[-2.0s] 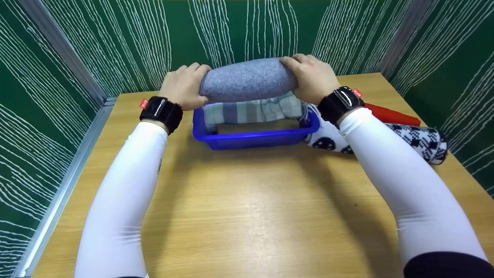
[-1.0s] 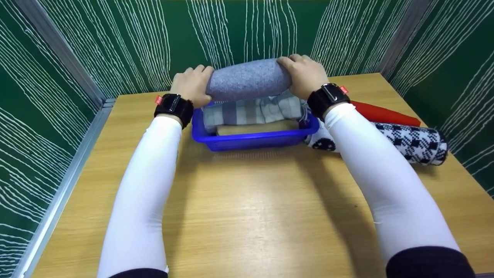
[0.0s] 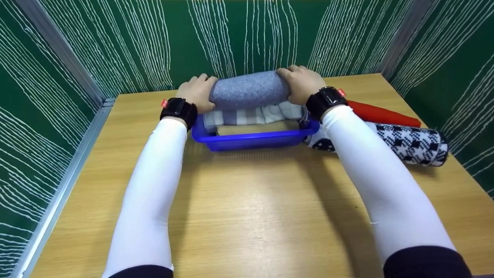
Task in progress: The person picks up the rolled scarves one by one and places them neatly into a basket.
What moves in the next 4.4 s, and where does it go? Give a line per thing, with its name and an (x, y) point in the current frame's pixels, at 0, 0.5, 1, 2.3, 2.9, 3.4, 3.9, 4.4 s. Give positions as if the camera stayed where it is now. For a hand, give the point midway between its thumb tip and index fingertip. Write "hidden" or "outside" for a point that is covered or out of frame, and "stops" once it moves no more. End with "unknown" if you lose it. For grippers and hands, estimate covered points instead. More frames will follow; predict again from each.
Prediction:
left hand: (225, 91) (225, 87) (223, 86) (223, 81) (234, 82) (248, 90) (255, 97) (264, 104)
right hand: (294, 83) (291, 81) (292, 76) (292, 76) (297, 72) (301, 74) (309, 79) (317, 85)

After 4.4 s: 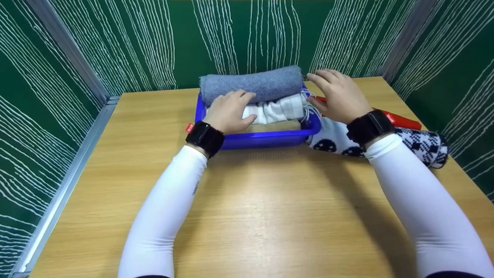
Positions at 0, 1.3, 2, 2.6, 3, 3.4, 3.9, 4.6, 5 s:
rolled black-and-white patterned scarf: (405, 141) (405, 141) (405, 141) (405, 141) (405, 141) (405, 141) (405, 141) (371, 141) (375, 143)
left hand: (266, 104) (285, 121) (295, 128) (301, 132) (304, 133) (305, 134) (309, 135) (318, 137) (325, 140)
right hand: (318, 87) (330, 105) (337, 114) (348, 123) (356, 130) (368, 135) (381, 138) (388, 142) (391, 142)

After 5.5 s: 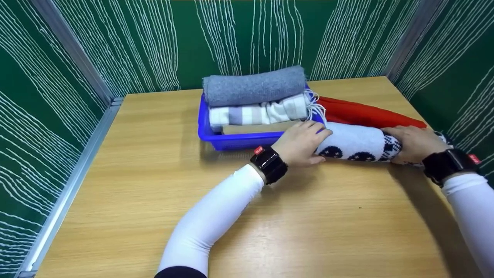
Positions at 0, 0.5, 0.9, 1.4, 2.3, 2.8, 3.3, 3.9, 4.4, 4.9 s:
rolled black-and-white patterned scarf: (378, 144) (379, 146) (377, 150) (376, 152) (374, 150) (373, 151) (371, 149) (371, 149) (371, 145) (369, 140)
left hand: (337, 145) (347, 151) (350, 154) (351, 156) (342, 154) (340, 155) (339, 154) (342, 154) (342, 152) (340, 146)
right hand: (393, 145) (392, 146) (389, 147) (387, 150) (385, 148) (386, 149) (387, 145) (387, 142) (392, 135) (387, 133)

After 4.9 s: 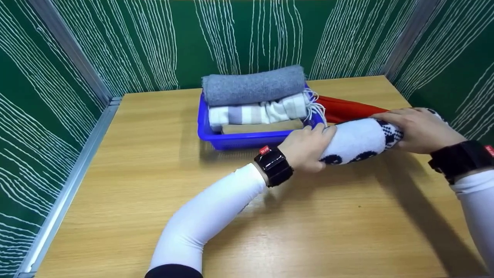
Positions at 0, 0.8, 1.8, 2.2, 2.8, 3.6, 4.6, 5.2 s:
rolled black-and-white patterned scarf: (370, 137) (362, 130) (353, 123) (347, 118) (332, 114) (313, 110) (293, 109) (282, 109)
left hand: (339, 145) (328, 137) (320, 128) (315, 122) (299, 117) (281, 111) (261, 109) (251, 109)
right hand: (386, 131) (378, 127) (374, 119) (370, 113) (358, 111) (342, 108) (323, 104) (314, 106)

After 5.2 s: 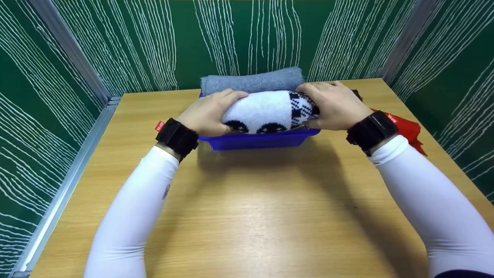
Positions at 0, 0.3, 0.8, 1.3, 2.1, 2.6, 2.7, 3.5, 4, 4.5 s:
rolled black-and-white patterned scarf: (279, 110) (274, 111) (264, 113) (259, 116) stops
left hand: (249, 110) (245, 111) (237, 114) (235, 116) (243, 118) (245, 115) stops
right hand: (311, 108) (307, 108) (297, 110) (291, 112) (288, 111) (283, 113) (285, 110) (288, 108) (286, 111) (285, 113)

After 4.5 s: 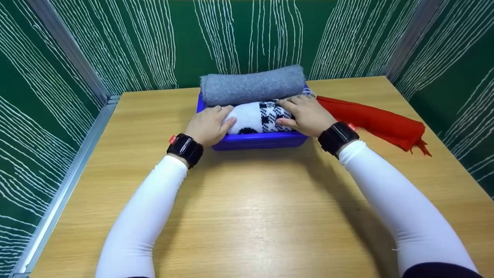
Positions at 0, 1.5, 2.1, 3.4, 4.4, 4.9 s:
left hand: (245, 112) (254, 105) (272, 109) (296, 121) (314, 127) (320, 129)
right hand: (286, 111) (299, 100) (323, 91) (368, 95) (381, 106) (383, 113)

